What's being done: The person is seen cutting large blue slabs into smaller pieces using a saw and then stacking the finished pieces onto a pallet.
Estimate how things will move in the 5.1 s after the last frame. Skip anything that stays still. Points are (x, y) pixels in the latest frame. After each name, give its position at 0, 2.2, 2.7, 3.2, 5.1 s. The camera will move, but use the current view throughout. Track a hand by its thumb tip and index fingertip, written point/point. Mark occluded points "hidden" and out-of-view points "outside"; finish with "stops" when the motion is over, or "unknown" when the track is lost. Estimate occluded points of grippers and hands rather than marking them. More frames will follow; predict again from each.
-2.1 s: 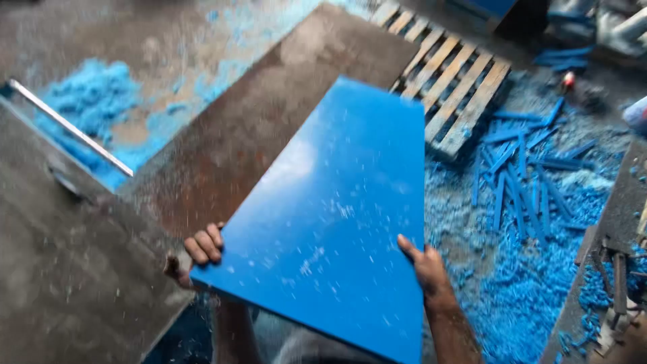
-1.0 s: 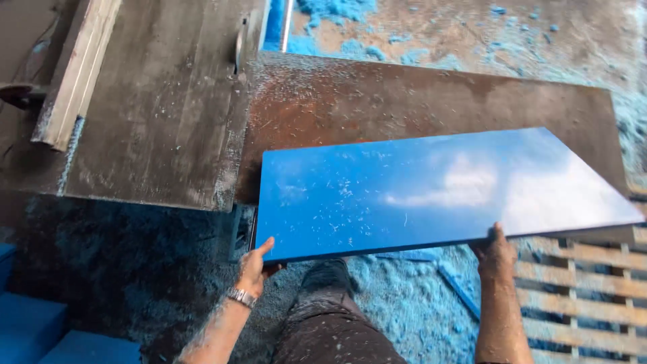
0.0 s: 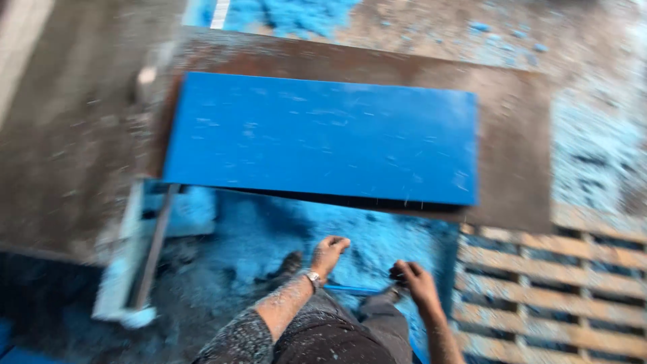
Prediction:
blue plastic slab: (323, 140) (323, 140) (323, 140) (323, 140) (318, 82)
left hand: (347, 241)/(346, 241) (557, 94)/(549, 99) (507, 33)/(503, 42) (459, 84)/(461, 95) unknown

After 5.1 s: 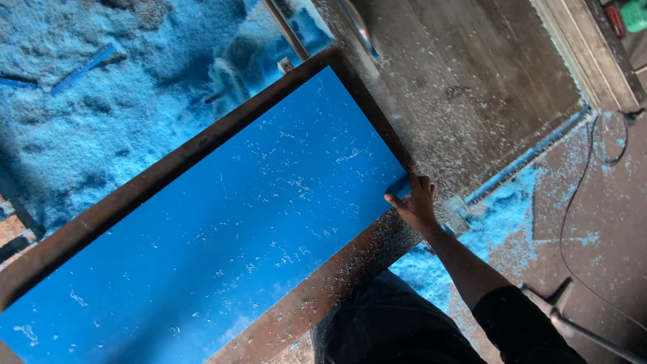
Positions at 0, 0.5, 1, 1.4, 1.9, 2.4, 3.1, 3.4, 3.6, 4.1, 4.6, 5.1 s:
blue plastic slab: (207, 238) (246, 239) (272, 198) (248, 257) stops
green cordless blower: (635, 14) (635, 14) (635, 14) outside (645, 69) (545, 118) (499, 197) (483, 190) (479, 202) (443, 250) (448, 221) (544, 135)
right hand: (383, 197)/(407, 169) (415, 210)/(431, 196) (616, 70)/(624, 66) outside outside/(633, 64) (547, 104)/(547, 112) (497, 211)/(498, 206) (470, 198)/(474, 196) (464, 206)/(468, 205) (430, 267)/(430, 263) (429, 226)/(438, 224) (545, 118)/(545, 124)

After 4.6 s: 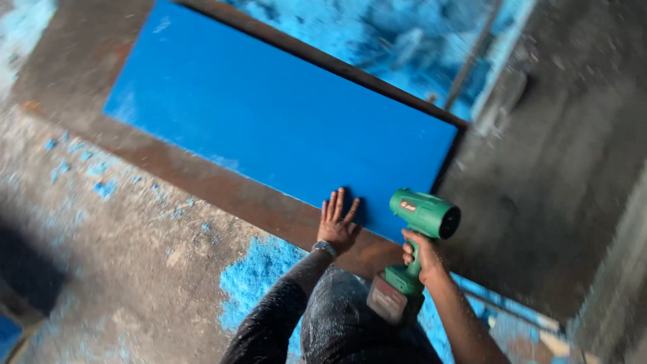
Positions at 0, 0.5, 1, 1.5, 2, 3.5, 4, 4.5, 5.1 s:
blue plastic slab: (283, 119) (283, 119) (283, 119) (283, 119) (283, 119) (304, 134) (262, 139) (293, 141) (393, 175)
green cordless blower: (414, 251) (536, 296) (565, 286) outside outside hidden hidden outside outside
left hand: (357, 226)/(354, 199) (396, 243)/(405, 217) (415, 241)/(405, 213) (421, 254)/(405, 232) (390, 265)/(379, 253) (228, 106)/(214, 95) (196, 29)/outside unknown
right hand: (404, 232)/(409, 239) (549, 279)/(544, 283) (585, 276)/(578, 279) outside outside (364, 226)/(358, 241) (356, 229)/(340, 246) (396, 243)/(379, 253) (492, 275)/(478, 280)

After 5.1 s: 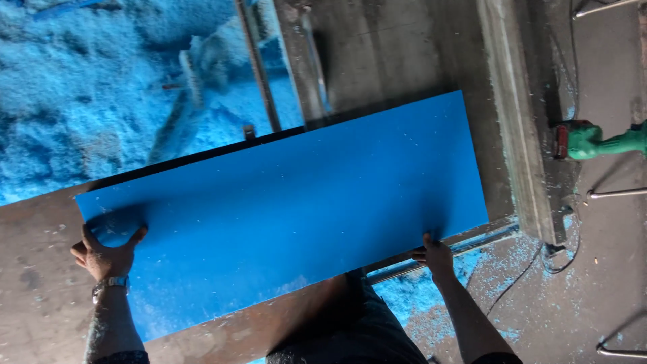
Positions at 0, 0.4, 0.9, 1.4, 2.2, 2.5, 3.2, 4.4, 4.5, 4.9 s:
blue plastic slab: (288, 212) (325, 195) (325, 195) (326, 189) (336, 193) (324, 195) (330, 188) (344, 186) stops
rusty metal sliding saw table: (162, 268) (162, 268) (162, 268) (162, 268) (162, 268) (164, 260) (160, 249) (129, 269) stops
left hand: (144, 232)/(82, 225) (171, 214)/(117, 209) (170, 214)/(117, 208) (193, 216)/(143, 206) (292, 282)/(272, 247) (293, 282)/(270, 246) (293, 279)/(270, 245) stops
right hand: (425, 236)/(420, 241) (451, 221)/(444, 231) (456, 218)/(449, 226) (450, 218)/(456, 225) (437, 236)/(449, 197) (435, 236)/(449, 199) (435, 233)/(448, 196) (437, 228)/(447, 193) stops

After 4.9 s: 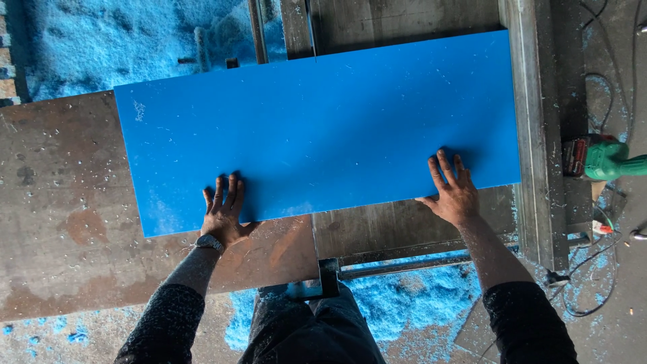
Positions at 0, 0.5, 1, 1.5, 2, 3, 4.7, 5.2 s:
blue plastic slab: (321, 134) (314, 133) (309, 120) (313, 98) (312, 86) (326, 76) outside outside
cut blue plastic piece: hidden hidden hidden hidden hidden (440, 61) outside outside
rusty metal sliding saw table: (126, 200) (143, 191) (148, 181) (120, 179) (145, 163) (174, 156) (122, 102) (127, 98)
left hand: (260, 222)/(240, 183) (260, 220)/(238, 179) (256, 214)/(234, 173) (251, 198)/(226, 155) (254, 181)/(230, 139) (262, 169)/(239, 122) (251, 78)/(232, 32) outside
right hand: (418, 200)/(431, 160) (418, 194)/(431, 154) (417, 187)/(429, 145) (415, 169)/(430, 126) (415, 151)/(426, 106) (431, 141)/(446, 92) unknown

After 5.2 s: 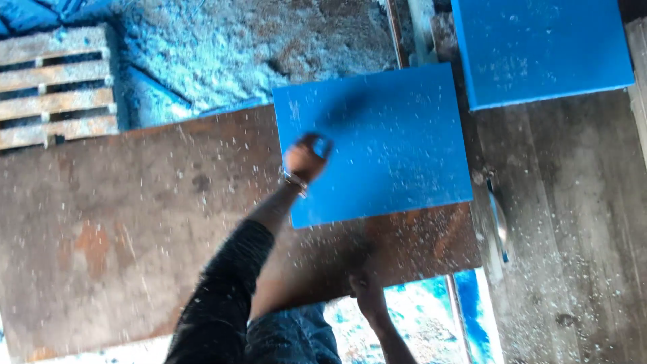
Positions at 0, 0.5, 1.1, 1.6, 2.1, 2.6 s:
blue plastic slab: (374, 145) (374, 136) (309, 196) (364, 230) outside outside
left hand: (334, 145)/(324, 138) (295, 90)/(302, 81) (202, 180)/(210, 200) (269, 188)/(277, 194) outside/(473, 338) outside/(517, 360)
right hand: (353, 276)/(351, 274) (328, 205)/(340, 209) (356, 249)/(358, 261) (375, 329)/(386, 321) outside outside

